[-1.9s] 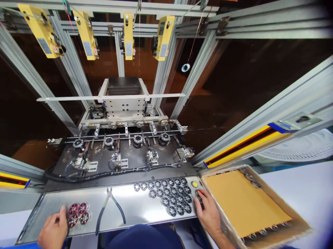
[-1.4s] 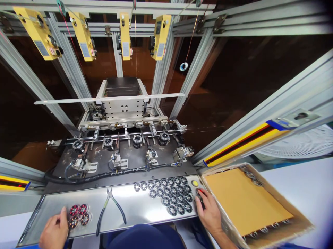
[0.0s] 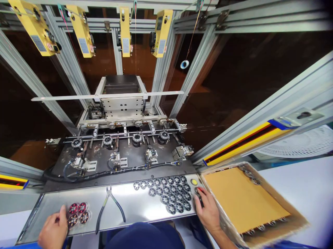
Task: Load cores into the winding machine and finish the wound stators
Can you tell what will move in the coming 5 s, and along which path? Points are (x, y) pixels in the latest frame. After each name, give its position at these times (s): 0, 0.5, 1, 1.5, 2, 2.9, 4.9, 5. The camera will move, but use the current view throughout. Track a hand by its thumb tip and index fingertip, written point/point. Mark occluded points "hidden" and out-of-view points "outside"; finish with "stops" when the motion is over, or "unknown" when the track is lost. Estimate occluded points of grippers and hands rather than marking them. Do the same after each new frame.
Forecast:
left hand: (65, 208)/(64, 217) (65, 208)/(64, 218) (65, 209)/(63, 219) (64, 209)/(64, 219) (64, 210)/(64, 220) (64, 210)/(64, 221) (81, 156)/(81, 148) (80, 156)/(81, 147)
right hand: (195, 197)/(195, 189) (195, 197)/(195, 189) (195, 198)/(196, 190) (195, 198)/(196, 190) (197, 205)/(196, 193) (202, 202)/(198, 194) (76, 140)/(80, 140) (89, 145)/(94, 145)

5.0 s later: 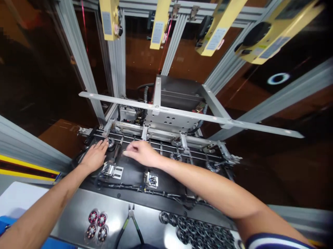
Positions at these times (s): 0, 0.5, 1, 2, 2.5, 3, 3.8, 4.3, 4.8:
left hand: (109, 156)/(111, 146) (106, 152)/(104, 141) (140, 161)/(141, 151) (140, 163)/(143, 151) (154, 165)/(150, 150) (180, 170)/(182, 157) (206, 173)/(208, 163) (213, 176)/(219, 168) (212, 176)/(218, 168)
right hand: (124, 150)/(128, 151) (141, 158)/(140, 155) unknown

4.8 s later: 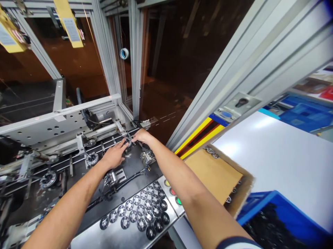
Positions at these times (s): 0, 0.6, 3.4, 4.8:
right hand: (131, 134)/(133, 134) (130, 137)/(132, 137) outside/(190, 239) outside

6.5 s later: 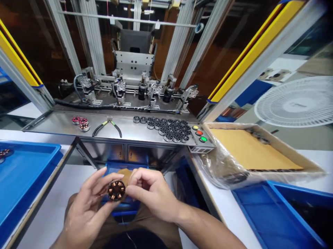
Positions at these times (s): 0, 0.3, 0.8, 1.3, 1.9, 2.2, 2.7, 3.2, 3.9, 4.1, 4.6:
copper-wound stator: (117, 190) (117, 190) (117, 195) (115, 196) (114, 194) (115, 195) (112, 196) (115, 198) (120, 202) (123, 201) (122, 196)
left hand: (114, 196)/(106, 170) (117, 203)/(119, 178) (119, 199)/(118, 184) (118, 201)/(116, 186) (116, 198)/(114, 184) (117, 200)/(115, 184) (115, 199)/(117, 185) unknown
right hand: (122, 193)/(132, 194) (129, 188)/(136, 197) (124, 194)/(130, 201) (128, 186)/(131, 193) (124, 203)/(128, 189) (125, 192)/(126, 198) (127, 196)/(125, 190) (126, 207)/(121, 207) (128, 222)/(124, 216) (139, 215)/(131, 207) (137, 197)/(131, 202)

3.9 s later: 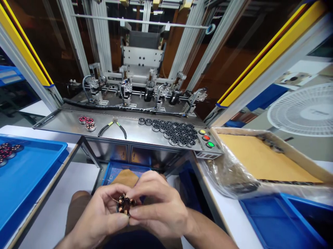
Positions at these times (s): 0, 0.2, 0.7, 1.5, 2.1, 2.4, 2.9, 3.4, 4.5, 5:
copper-wound stator: (125, 205) (128, 203) (127, 198) (128, 194) (128, 197) (128, 201) (129, 199) (127, 207) (129, 200) (135, 219)
left hand: (126, 217)/(135, 195) (134, 216)/(132, 189) (134, 208)/(125, 189) (111, 204)/(119, 196) (123, 206)/(129, 194) (131, 213)/(119, 194) (130, 212)/(120, 190) (124, 221)/(116, 194) (128, 211)/(127, 194) (121, 207)/(140, 211)
right hand: (133, 226)/(129, 219) (143, 219)/(137, 211) (143, 201)/(136, 205) (141, 189)/(138, 198) (142, 204)/(137, 207) (139, 191)/(141, 205) (136, 189)/(136, 200) (139, 199)/(138, 206) (140, 207)/(135, 206) unknown

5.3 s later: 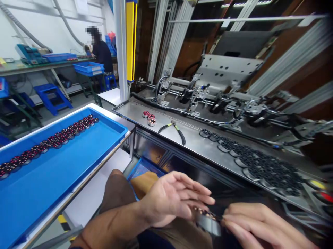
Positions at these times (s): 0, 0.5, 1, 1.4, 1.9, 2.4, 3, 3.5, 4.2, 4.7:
copper-wound stator: (210, 221) (205, 201) (213, 197) (211, 201) (202, 186) (213, 204) (205, 196) (195, 194) (166, 179) (154, 173)
green-and-black cutting pliers: (172, 129) (172, 129) (172, 129) (172, 129) (172, 129) (172, 129) (172, 129) (172, 129) (172, 129) (190, 120)
left hand: (196, 217)/(198, 192) (187, 192)/(189, 176) (204, 202)/(204, 182) (201, 206)/(198, 189) (203, 200)/(198, 180) (192, 209)/(191, 169) (190, 202)/(200, 187) (186, 199)/(201, 192) (163, 185)/(167, 173) (151, 171)/(153, 165)

